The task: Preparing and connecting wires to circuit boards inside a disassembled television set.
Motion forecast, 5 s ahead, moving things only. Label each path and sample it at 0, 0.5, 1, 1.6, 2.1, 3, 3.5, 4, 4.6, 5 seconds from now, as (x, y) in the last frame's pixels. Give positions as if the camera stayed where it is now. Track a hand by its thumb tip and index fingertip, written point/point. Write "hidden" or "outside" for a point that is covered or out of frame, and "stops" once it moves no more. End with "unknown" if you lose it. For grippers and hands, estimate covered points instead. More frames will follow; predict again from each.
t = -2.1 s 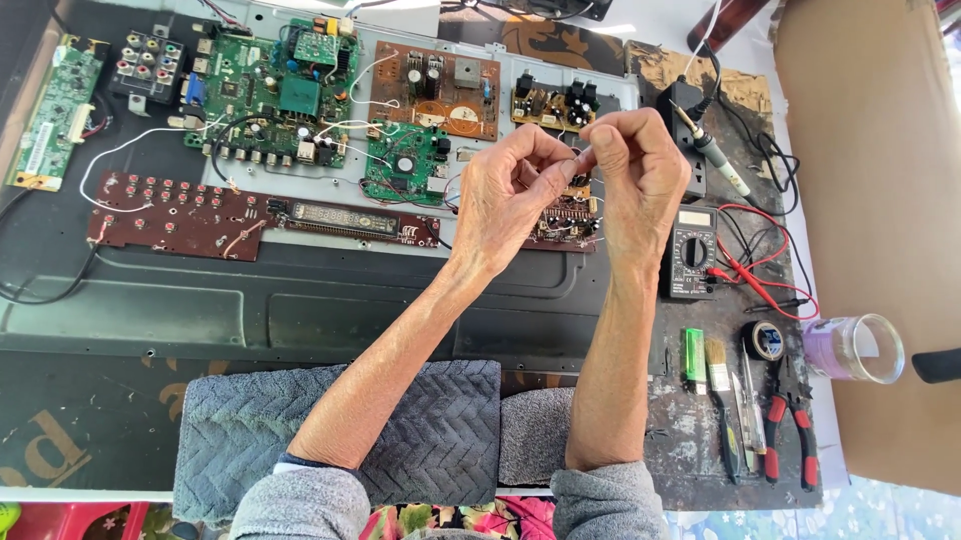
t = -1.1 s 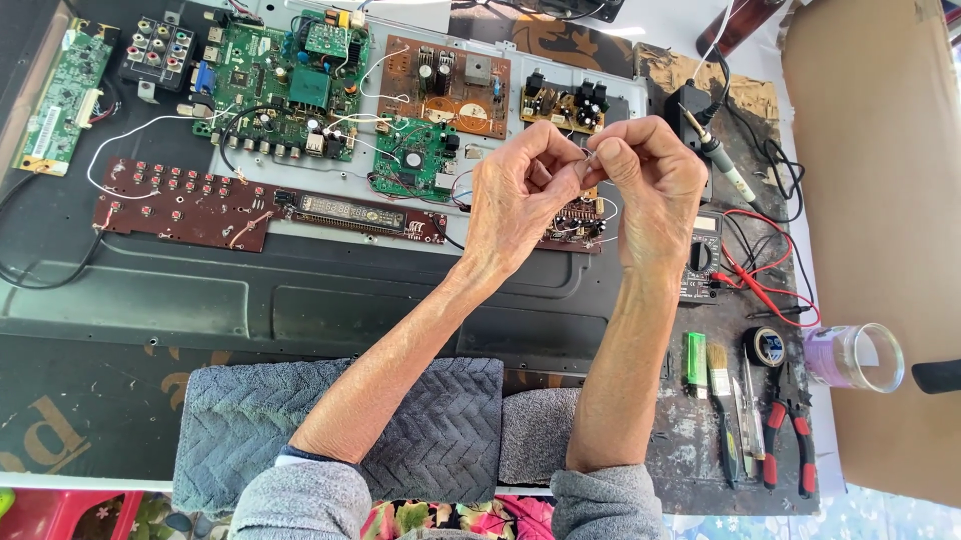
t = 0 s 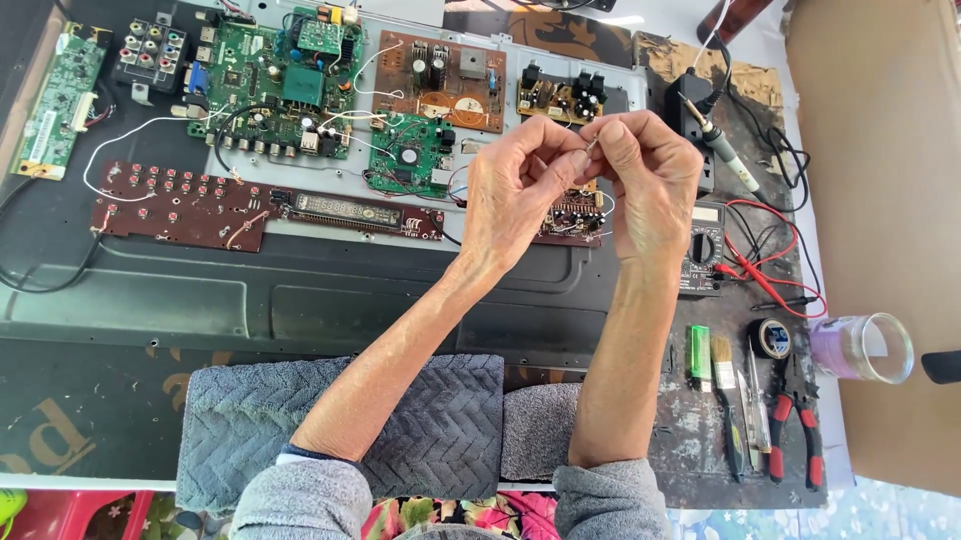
short white wire with plug: (592, 145) (590, 144) (590, 143) (587, 145) (585, 145) (578, 140) (582, 141) (582, 140) (575, 135) (572, 134)
left hand: (586, 151)/(584, 150) (584, 150)/(582, 151) (582, 149)/(586, 154) (580, 152)/(585, 156) (577, 154)/(584, 158) (580, 145)/(576, 142) (579, 148)/(577, 145) (578, 148)/(575, 145) (569, 144)/(567, 140) (565, 142)/(566, 144)
right hand: (603, 117)/(586, 130) (605, 119)/(588, 129) (605, 120)/(586, 128) (599, 119)/(582, 126) (594, 122)/(579, 130) (586, 122)/(581, 119) (592, 125)/(589, 128) (593, 123)/(586, 128) (588, 122)/(584, 123) (581, 126)/(583, 123)

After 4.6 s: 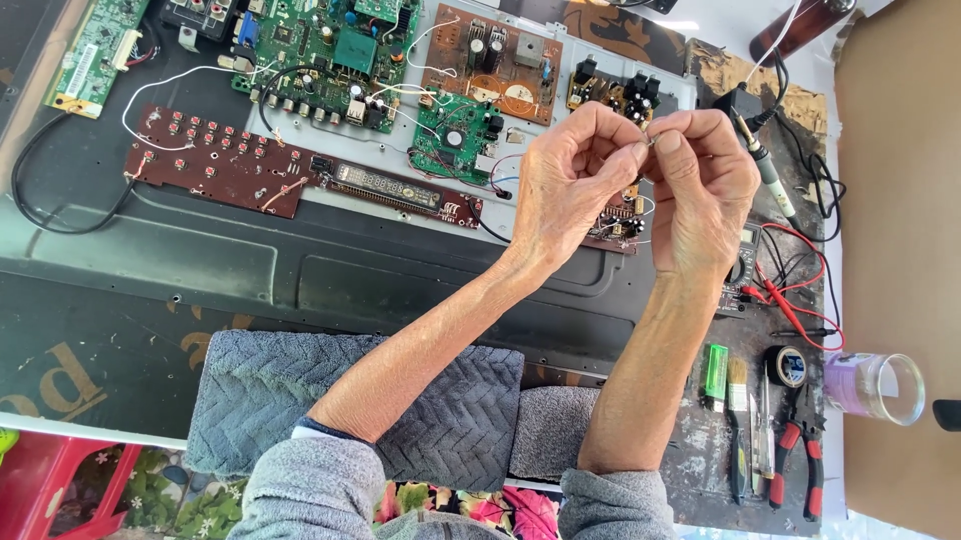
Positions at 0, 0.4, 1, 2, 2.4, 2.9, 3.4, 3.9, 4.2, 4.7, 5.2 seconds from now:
short white wire with plug: (650, 139) (651, 139) (648, 139) (656, 140) (654, 141) (650, 143) (649, 142) (644, 145) (657, 147) (657, 141) (622, 162)
left hand: (646, 149)/(645, 144) (645, 147)/(644, 149) (654, 147)/(651, 144) (659, 145)/(653, 140) (661, 145)/(654, 142) (655, 154)/(652, 149) (650, 148)/(648, 149) (638, 157)/(639, 155) (651, 158)/(654, 150) (658, 152)/(653, 148) (636, 123)/(631, 115)
right hand: (665, 128)/(658, 129) (662, 131)/(661, 128) (656, 130)/(657, 131) (668, 129)/(662, 128) (662, 132)/(662, 130) (668, 139)/(664, 140) (654, 137)/(656, 135) (651, 139)/(652, 133) (669, 130)/(662, 128) (684, 127)/(665, 126) (597, 169)/(597, 175)

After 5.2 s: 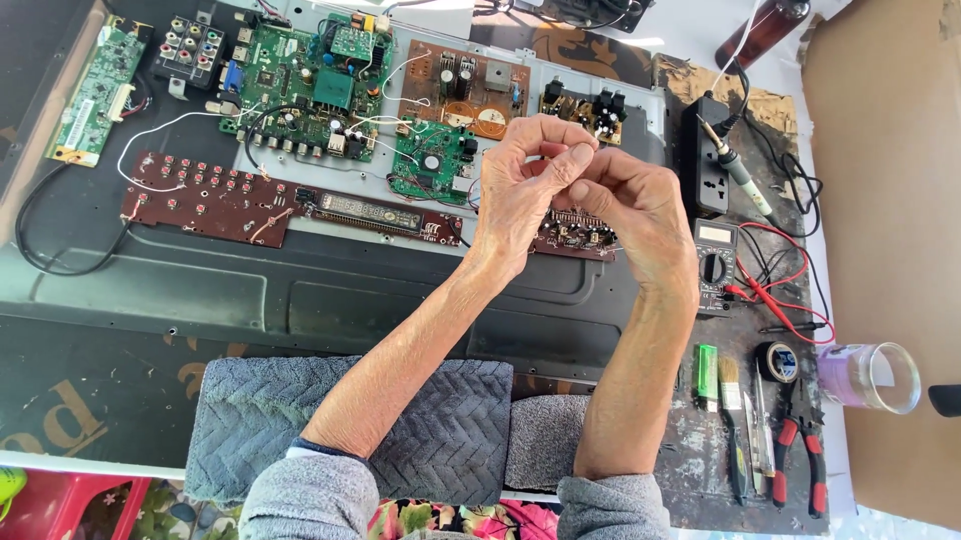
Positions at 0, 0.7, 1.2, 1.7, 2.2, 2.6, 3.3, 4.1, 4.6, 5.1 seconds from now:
green lighter: (706, 375) (706, 375) (706, 375) (706, 375) (706, 375) (711, 411) (709, 343) (559, 170) (521, 113) (549, 144)
short white wire with plug: (578, 174) (569, 159) (593, 151) (632, 147) (650, 145) (638, 175) (606, 154) (620, 171) (610, 175) (612, 169)
left hand: (587, 137)/(583, 130) (555, 151)/(575, 110) (582, 139)/(599, 125) (608, 462)/(595, 446) (650, 356)/(687, 343) (683, 373)/(714, 355) (657, 378)/(683, 326) (581, 197)/(598, 159) (540, 126)/(552, 86) (577, 151)/(589, 141)
right hand: (555, 182)/(557, 188) (562, 170)/(570, 170) (591, 157)/(597, 155) (626, 176)/(622, 180) (645, 174)/(644, 185) (628, 190)/(631, 197) (596, 186)/(601, 185) (631, 178)/(637, 180) (615, 176)/(624, 174) (612, 181)/(616, 179)

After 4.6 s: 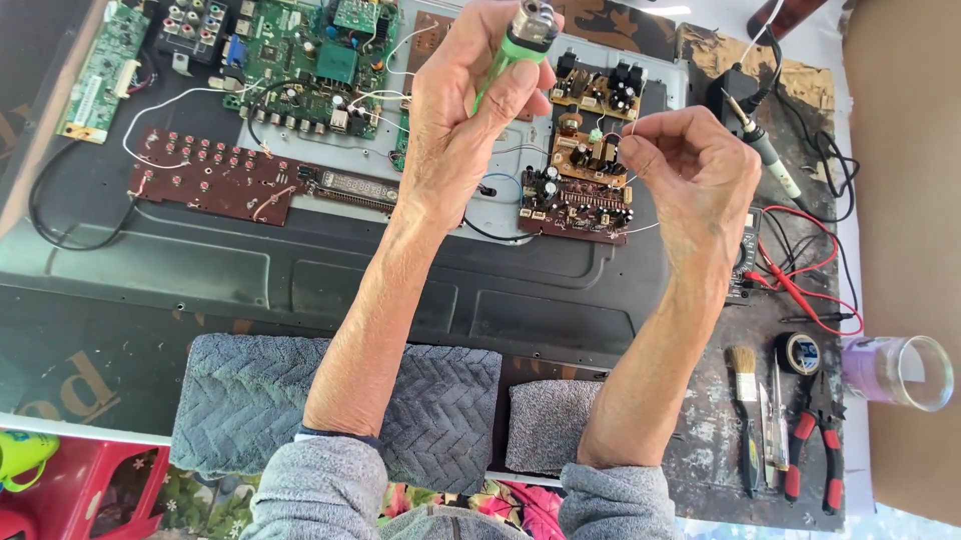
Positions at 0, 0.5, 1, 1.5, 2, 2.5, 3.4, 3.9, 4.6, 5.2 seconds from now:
green lighter: (514, 60) (547, 99) (547, 95) (524, 106) (535, 119) (526, 119) stops
short white wire with plug: (616, 135) (617, 128) (609, 114) (612, 110) (594, 123) (587, 126) (571, 125) stops
left hand: (528, 68)/(544, 25) (575, 102)/(589, 92) (568, 103)/(570, 87) (559, 96)/(540, 102) (556, 120)/(520, 139) (552, 108)/(512, 136) (549, 121)/(509, 137) (547, 118)/(508, 137) (543, 121)/(507, 136) (538, 122)/(508, 138)
right hand: (620, 135)/(631, 133) (618, 141)/(622, 139) (615, 136)/(613, 137) (613, 136)/(616, 136) (598, 145)/(602, 145) (592, 142)/(596, 143) (577, 141)/(581, 139) stops

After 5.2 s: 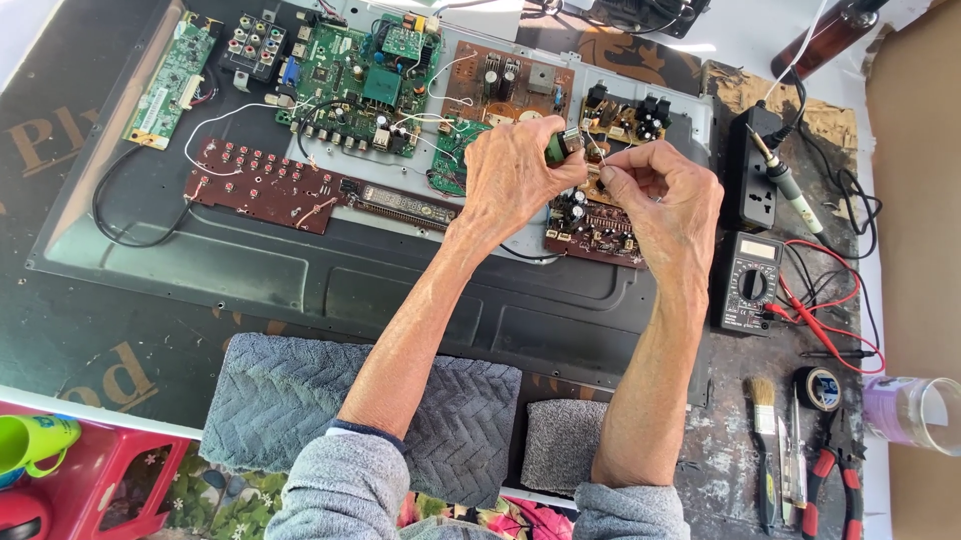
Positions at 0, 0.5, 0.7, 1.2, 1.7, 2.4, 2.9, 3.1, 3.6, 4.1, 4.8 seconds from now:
green lighter: (560, 145) (541, 127) (488, 92) (416, 66) (451, 72) (465, 81) (471, 84) (467, 84) (465, 92) (459, 91) (742, 323)
short white wire with plug: (599, 152) (597, 145) (594, 140) (573, 124) hidden hidden hidden hidden hidden (621, 147) (621, 147)
left hand: (572, 148)/(543, 162) (543, 144)/(529, 119) (501, 114)/(484, 73) (474, 70)/(455, 18) (507, 84)/(480, 15) (520, 92)/(496, 30) (521, 95)/(504, 32) (523, 95)/(497, 34) (522, 94)/(506, 69) (512, 84)/(509, 79) (640, 263)/(717, 206)
right hand: (602, 167)/(607, 166) (605, 165)/(604, 168) (599, 157)/(598, 161) (591, 131)/(580, 133) (573, 106)/(586, 137) (572, 118)/(588, 138) (572, 126)/(593, 131) (569, 127)/(589, 134) (585, 106)/(593, 129) (646, 97)/(635, 94) (736, 325)/(731, 319)

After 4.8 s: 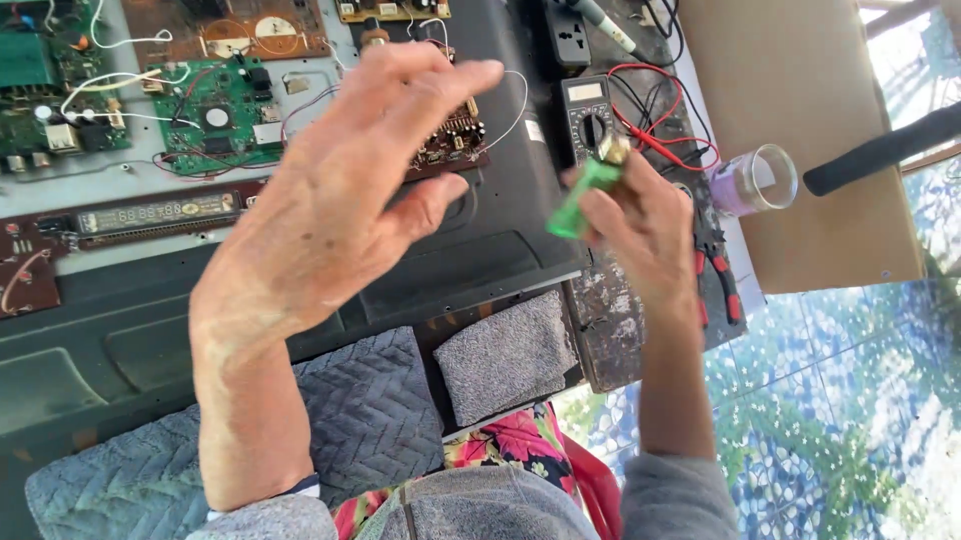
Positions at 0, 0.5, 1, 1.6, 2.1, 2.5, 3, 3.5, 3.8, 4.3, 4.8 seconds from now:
green lighter: (589, 191) (627, 285) stops
long white wire with plug: (512, 123) (512, 123) (512, 123) (483, 176) (406, 86) (510, 100) stops
left hand: (449, 182)/(495, 77) (223, 12)/(248, 56) outside outside/(85, 13) outside outside outside outside outside outside outside
right hand: (586, 192)/(581, 186) (624, 212)/(621, 199) (406, 88)/(405, 82) (463, 208)/(471, 188) (413, 90)/(417, 93) (367, 40)/(363, 43) (355, 22)/(355, 33) (333, 23)/(363, 41) (345, 23)/(366, 42) (354, 27)/(364, 39) (335, 25)/(371, 43)

